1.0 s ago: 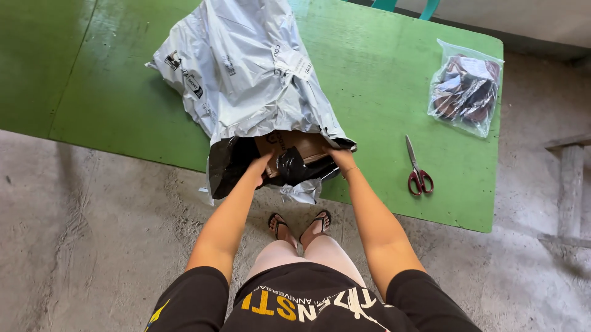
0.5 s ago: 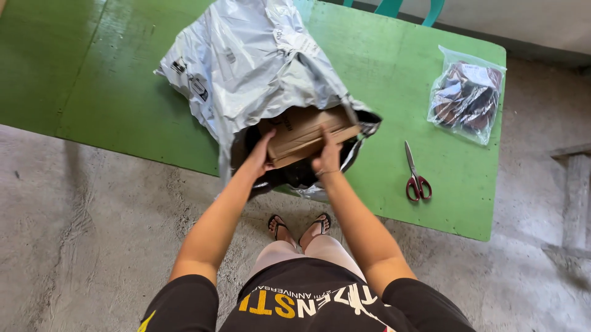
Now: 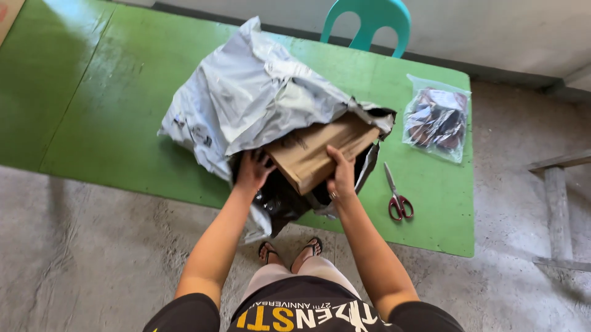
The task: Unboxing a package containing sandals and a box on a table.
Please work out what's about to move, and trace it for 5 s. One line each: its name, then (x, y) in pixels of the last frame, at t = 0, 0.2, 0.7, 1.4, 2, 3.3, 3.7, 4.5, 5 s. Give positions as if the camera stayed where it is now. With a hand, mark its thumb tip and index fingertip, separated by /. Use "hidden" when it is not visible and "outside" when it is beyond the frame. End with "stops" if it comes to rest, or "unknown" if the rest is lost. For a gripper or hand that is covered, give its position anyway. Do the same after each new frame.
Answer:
gray plastic mailer bag: (257, 106) (257, 103) (229, 90) (229, 118) (230, 103) (129, 87) stops
long flat brown cardboard box: (316, 148) (320, 157) (314, 142) (341, 112) (363, 75) (395, 70) (326, 122) (314, 126) (315, 121)
left hand: (249, 148)/(256, 141) (241, 139)/(248, 135) (195, 110)/(204, 105) (271, 136)/(282, 132) (286, 123)/(292, 123) (243, 84)/(229, 63) (262, 142)/(266, 150) (272, 146)/(274, 155) (274, 141)/(268, 127)
right hand: (331, 149)/(343, 142) (348, 168)/(363, 158) (379, 168)/(386, 152) (353, 173)/(355, 155) (331, 114)/(360, 120) (431, 107)/(435, 99) (386, 96)/(384, 97) (336, 126)/(351, 111) (292, 147)/(303, 121)

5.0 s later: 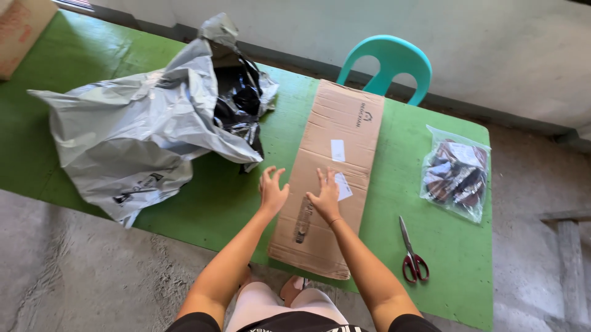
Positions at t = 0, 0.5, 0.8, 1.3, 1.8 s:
gray plastic mailer bag: (152, 124) (152, 124) (154, 127) (89, 112) (64, 108)
left hand: (289, 187)/(283, 171) (173, 196)/(139, 158) (162, 219)/(155, 183) (150, 175)/(129, 152) (156, 168)/(147, 152)
right hand: (306, 194)/(320, 168) (213, 177)/(223, 174) (183, 163)/(193, 157) (138, 113)/(144, 94) (176, 150)/(185, 130)

